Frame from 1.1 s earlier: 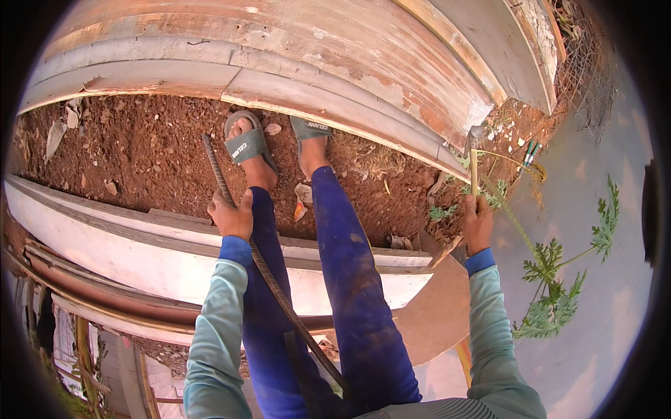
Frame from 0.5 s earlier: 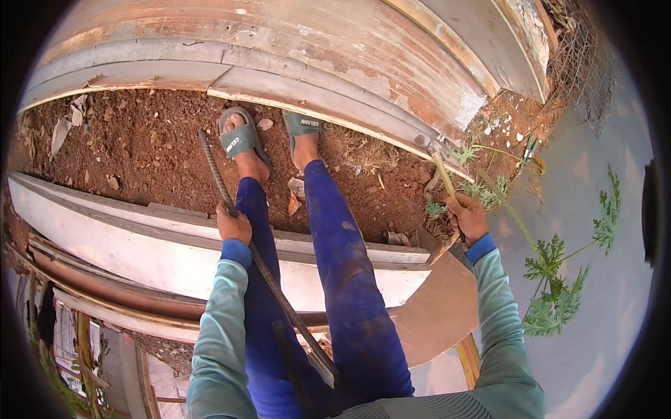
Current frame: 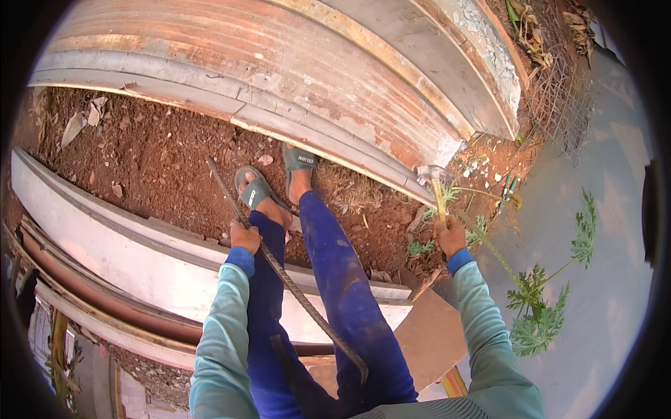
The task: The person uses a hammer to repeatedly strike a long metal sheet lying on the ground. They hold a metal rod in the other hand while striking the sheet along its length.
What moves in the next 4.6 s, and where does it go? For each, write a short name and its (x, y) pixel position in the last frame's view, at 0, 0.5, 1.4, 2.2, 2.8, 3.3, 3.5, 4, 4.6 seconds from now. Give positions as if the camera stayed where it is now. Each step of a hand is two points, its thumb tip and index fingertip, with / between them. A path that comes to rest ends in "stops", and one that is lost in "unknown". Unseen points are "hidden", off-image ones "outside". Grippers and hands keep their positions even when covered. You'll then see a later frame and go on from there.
claw hammer with yellow handle: (439, 201) (420, 254) (439, 227) (452, 154) (435, 185) (436, 169) (433, 160) (438, 183) (396, 225)
long ribbed metal rod with hooked end: (275, 264) (301, 237) (306, 255) (323, 277) (326, 281) (327, 282) (327, 284) (324, 282) (303, 289)
left hand: (253, 228)/(243, 221) (262, 210)/(267, 209) (303, 242)/(309, 245) (332, 284)/(332, 288) (335, 285)/(333, 283) (336, 285)/(336, 285) (336, 285)/(336, 285) (332, 286)/(333, 288) (311, 295)/(311, 298)
right hand: (435, 223)/(437, 225) (417, 273)/(417, 279) (441, 246)/(438, 250) (452, 175)/(454, 167) (448, 195)/(450, 185) (448, 184)/(447, 172) (443, 178)/(444, 167) (445, 198)/(449, 194) (405, 237)/(405, 238)

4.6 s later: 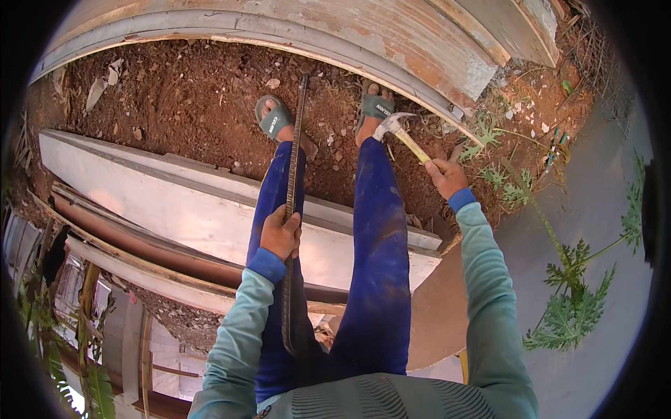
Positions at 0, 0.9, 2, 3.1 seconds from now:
claw hammer with yellow handle: (416, 150) (430, 158) (383, 130) (398, 147)
long ribbed metal rod with hooked end: (289, 208) (303, 209) (285, 191) (294, 197)
left hand: (299, 216)/(298, 220) (311, 217)/(310, 222) (288, 221)/(284, 212) (302, 222)/(296, 213)
right hand: (427, 165)/(428, 168) (435, 174)/(438, 174) (363, 123)/(366, 130) (381, 154)/(384, 156)

